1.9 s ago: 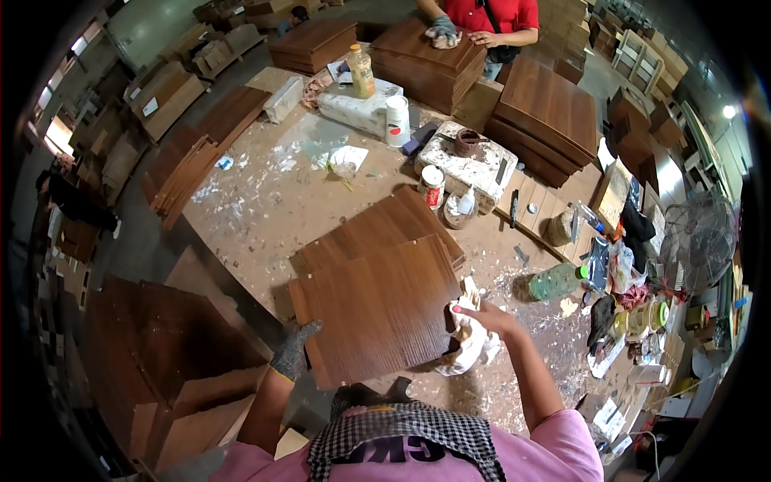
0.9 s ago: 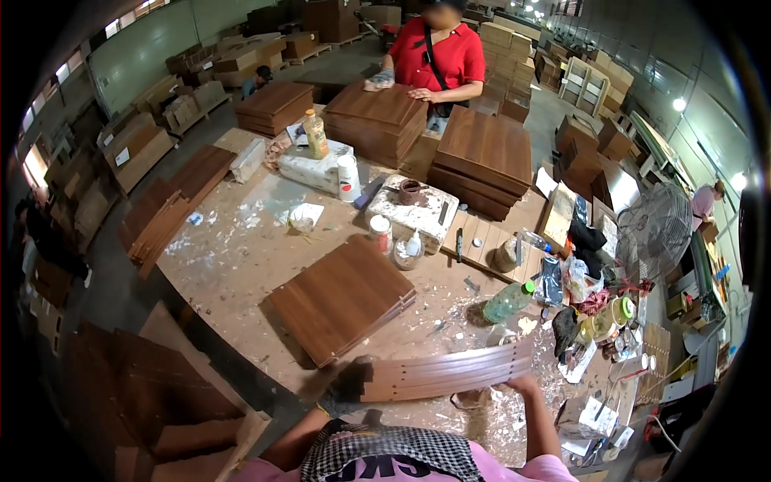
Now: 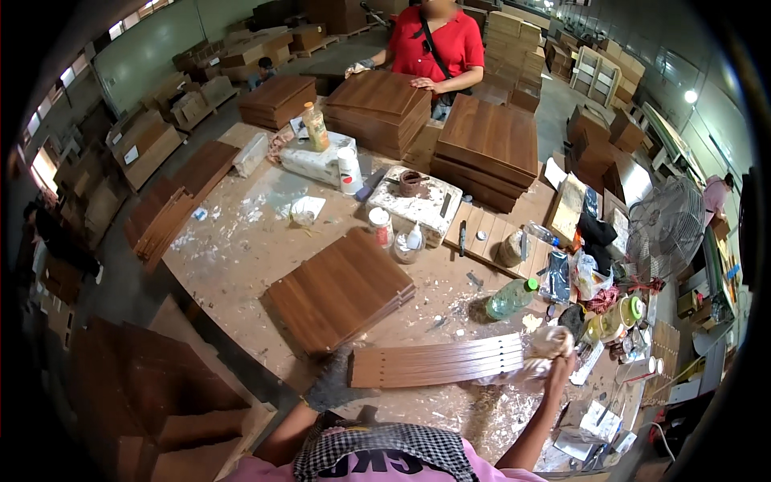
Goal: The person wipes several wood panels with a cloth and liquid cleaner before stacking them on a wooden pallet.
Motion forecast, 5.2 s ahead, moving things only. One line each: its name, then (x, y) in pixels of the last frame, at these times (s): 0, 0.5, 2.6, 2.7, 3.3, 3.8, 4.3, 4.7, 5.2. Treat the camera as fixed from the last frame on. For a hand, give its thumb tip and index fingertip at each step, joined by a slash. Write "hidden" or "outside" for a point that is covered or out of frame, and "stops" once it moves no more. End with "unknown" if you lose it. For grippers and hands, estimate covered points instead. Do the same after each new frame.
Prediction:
bunch of brown wood panels: (438, 363) (442, 363) (437, 362) (439, 363) (442, 360) (442, 358) (428, 361) (467, 352) (448, 359)
white cloth: (542, 349) (529, 330) (555, 275) (576, 280) (576, 347) (525, 256) (482, 343) (398, 347) (354, 341)
green plastic bottle: (511, 298) (511, 298) (519, 299) (531, 296) (608, 310) (514, 292) stops
left hand: (382, 396)/(365, 346) (384, 396)/(365, 346) (378, 391)/(367, 345) (378, 391)/(365, 344) (378, 388)/(364, 342) (378, 384)/(362, 338) (383, 385)/(366, 343) (379, 376)/(362, 336) (379, 383)/(360, 338)
right hand: (562, 358)/(564, 343) (528, 343)/(520, 339) (548, 289)/(557, 279) (570, 296)/(576, 287) (586, 331)/(585, 319) (526, 272)/(539, 263) (458, 366)/(473, 332) (400, 357)/(405, 332) (355, 363)/(348, 331)

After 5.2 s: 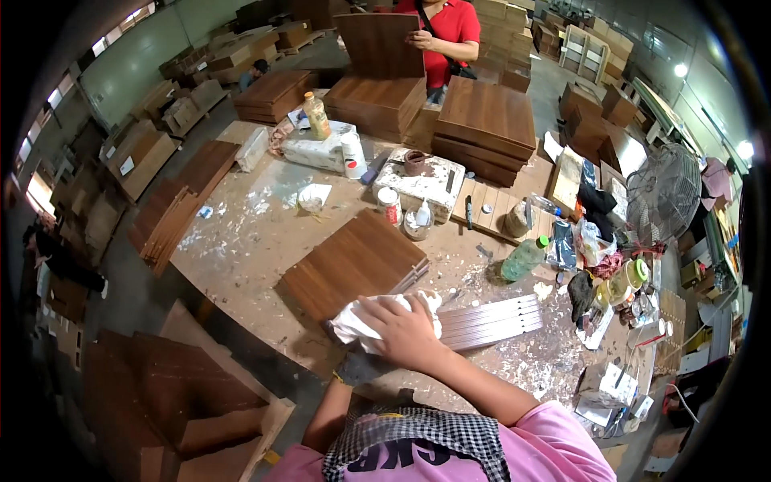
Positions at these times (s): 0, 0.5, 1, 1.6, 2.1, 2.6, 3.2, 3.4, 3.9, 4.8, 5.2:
bunch of brown wood panels: (464, 328) (472, 328) (466, 333) (465, 329) (464, 327) (466, 326) (503, 316) (455, 323) (457, 321) (440, 324) (423, 324)
white cloth: (373, 317) (395, 303) (558, 301) (534, 225) (581, 281) (564, 238) (433, 287) (499, 293) (498, 287) (500, 291) (457, 289)
green plastic bottle: (523, 259) (523, 259) (523, 259) (519, 259) (557, 259) (528, 253) stops
left hand: (399, 361)/(376, 316) (400, 364)/(378, 320) (406, 369)/(385, 319) (409, 344)/(400, 325) (413, 355)/(394, 319) (411, 365)/(395, 311) (417, 349)/(404, 309) (420, 354)/(400, 310) (421, 350)/(404, 308) (408, 356)/(384, 310) (405, 349)/(382, 307)
right hand: (377, 339)/(366, 308) (402, 340)/(395, 307) (558, 298)/(558, 293) (531, 241)/(539, 229) (585, 269)/(581, 256) (559, 247)/(565, 235) (436, 319)/(449, 292) (479, 308)/(481, 293) (481, 306)/(489, 298) (466, 320)/(477, 290) (451, 316)/(453, 293)

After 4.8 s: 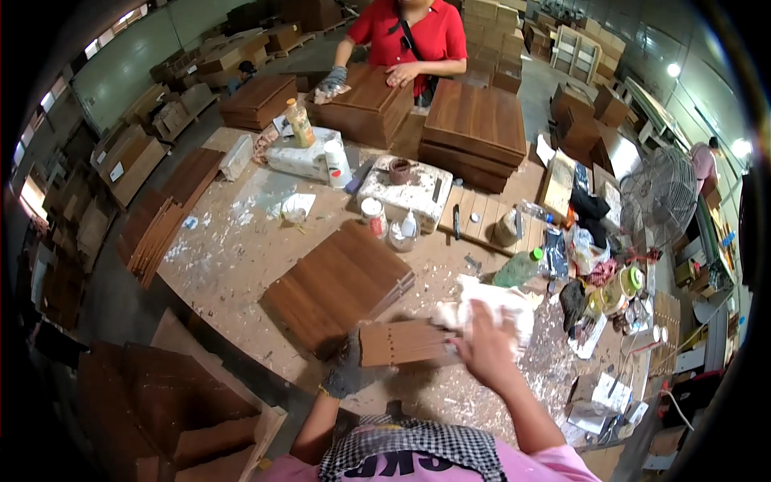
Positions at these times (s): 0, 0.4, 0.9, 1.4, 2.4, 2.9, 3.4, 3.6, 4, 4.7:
bunch of brown wood panels: (428, 340) (411, 339) (440, 318) (431, 332) (439, 337) (458, 334) (442, 336) (443, 336) (447, 338) (435, 336)
white cloth: (489, 308) (444, 306) (370, 316) (500, 288) (507, 304) (380, 314) (550, 284) (562, 224) (545, 248) (568, 301)
green plastic bottle: (517, 269) (517, 269) (517, 269) (517, 269) (517, 269) (517, 269) (517, 269) (517, 269) (523, 271) (548, 269)
left hand: (395, 371)/(370, 325) (392, 365)/(368, 322) (360, 344)/(348, 316) (386, 358)/(355, 308) (397, 364)/(371, 315) (390, 358)/(386, 327) (389, 374)/(361, 325) (387, 377)/(361, 327) (389, 377)/(367, 329) (384, 375)/(359, 324)
right hand: (453, 339)/(465, 308) (437, 334)/(440, 310) (349, 350)/(351, 318) (502, 299)/(509, 295) (470, 312)/(482, 297) (368, 348)/(375, 319) (550, 287)/(555, 283) (554, 243)/(560, 241) (538, 252)/(546, 246) (587, 284)/(583, 277)

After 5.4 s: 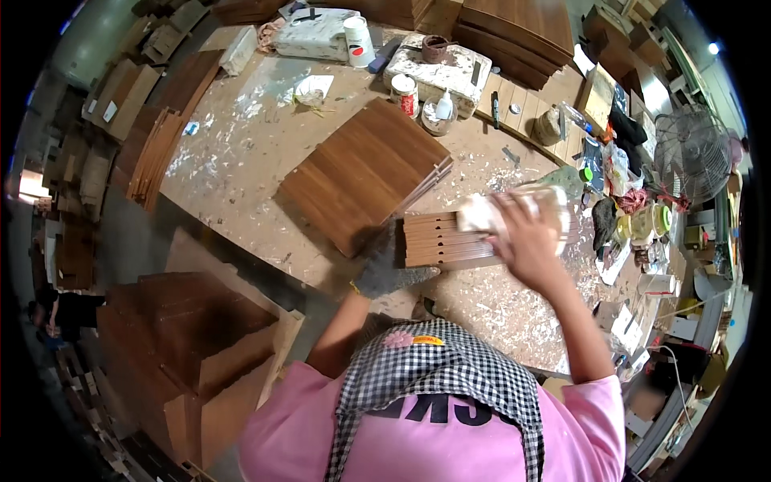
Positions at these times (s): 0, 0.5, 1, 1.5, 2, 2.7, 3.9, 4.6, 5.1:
bunch of brown wood panels: (464, 241) (476, 240) (481, 237) (475, 237) (472, 234) (451, 230) (498, 225) (492, 237) (499, 232)
white cloth: (512, 214) (574, 191) (572, 199) (571, 200) (558, 195) (578, 149) (621, 224) (569, 216) (552, 253)
green plastic bottle: (561, 183) (561, 183) (561, 183) (561, 183) (561, 183) (556, 185) (576, 205) (566, 187) (566, 187)
left hand: (430, 269)/(406, 214) (425, 278)/(408, 222) (430, 273)/(406, 221) (430, 277)/(416, 228) (404, 277)/(383, 224) (394, 278)/(376, 222) (434, 263)/(439, 202) (446, 268)/(443, 214) (442, 271)/(440, 215)
right hand: (481, 240)/(489, 202) (557, 209)/(562, 199) (569, 205)/(565, 214) (558, 217)/(562, 225) (561, 211)/(558, 206) (574, 162)/(580, 165) (621, 218)/(623, 214) (565, 223)/(573, 229) (566, 233)/(556, 251)

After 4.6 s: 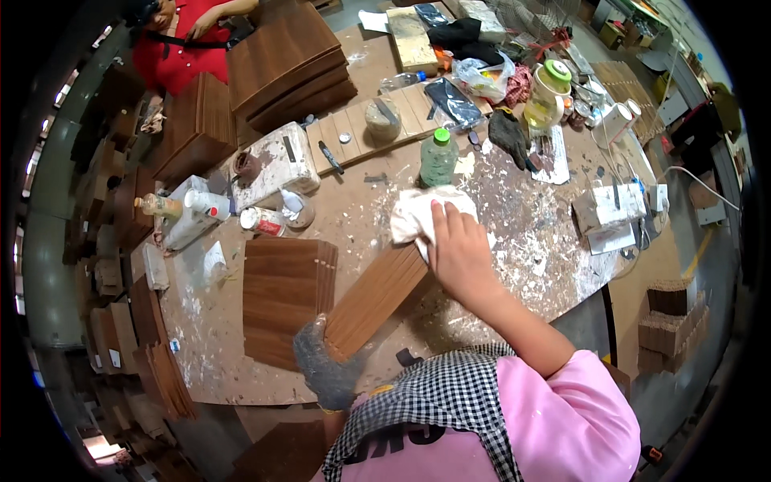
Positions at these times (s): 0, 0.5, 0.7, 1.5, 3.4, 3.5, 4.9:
bunch of brown wood panels: (383, 292) (386, 281) (389, 281) (387, 293) (394, 288) (394, 288) (442, 290)
white cloth: (428, 213) (463, 236) (475, 219) (442, 195) (438, 186) (434, 185) (464, 194)
left hand: (369, 345)/(322, 319) (371, 346)/(323, 320) (371, 342)/(324, 317) (381, 348)/(335, 323) (389, 355)/(350, 322) (389, 354)/(351, 322) (431, 355)/(384, 300)
right hand: (426, 227)/(445, 216) (456, 210)/(468, 228) (472, 204)/(478, 207) (438, 190)/(455, 211) (455, 180)/(449, 176) (453, 177)/(446, 173) (505, 191)/(479, 192)

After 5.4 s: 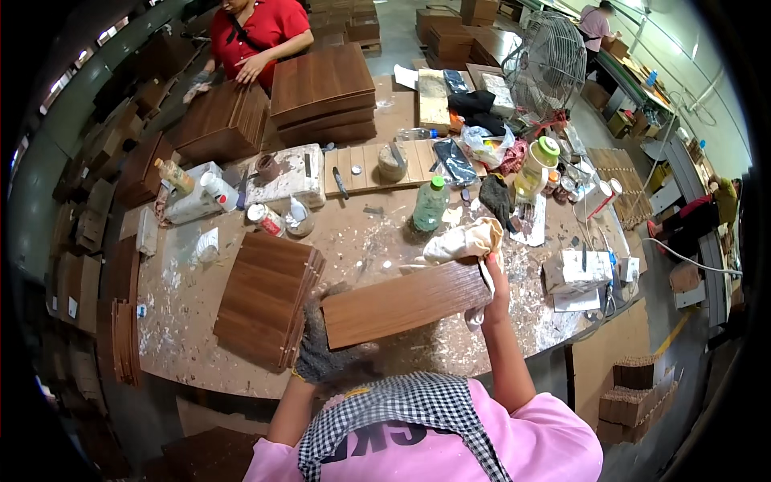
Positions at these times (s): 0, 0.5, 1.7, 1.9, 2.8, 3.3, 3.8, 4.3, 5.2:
bunch of brown wood panels: (406, 301) (406, 296) (391, 281) (399, 280) (415, 281) (422, 280) (426, 280) (414, 282) (390, 294)
white cloth: (466, 243) (439, 170) (500, 169) (443, 168) (444, 236) (463, 233) (488, 261) (449, 243) (482, 247)
green plastic bottle: (430, 205) (432, 208) (452, 196) (439, 200) (449, 192) stops
left hand: (379, 350)/(333, 292) (379, 339)/(338, 279) (351, 293)/(321, 266) (350, 296)/(324, 264) (409, 323)/(376, 263) (404, 316)/(372, 259) (414, 304)/(382, 257) (412, 310)/(377, 256) (370, 331)/(340, 268)
right hand: (492, 256)/(474, 244) (433, 179)/(438, 169) (493, 177)/(498, 165) (447, 182)/(453, 169) (446, 217)/(434, 215) (462, 212)/(449, 209) (494, 250)/(495, 258) (459, 233)/(449, 220) (441, 240)/(455, 228)

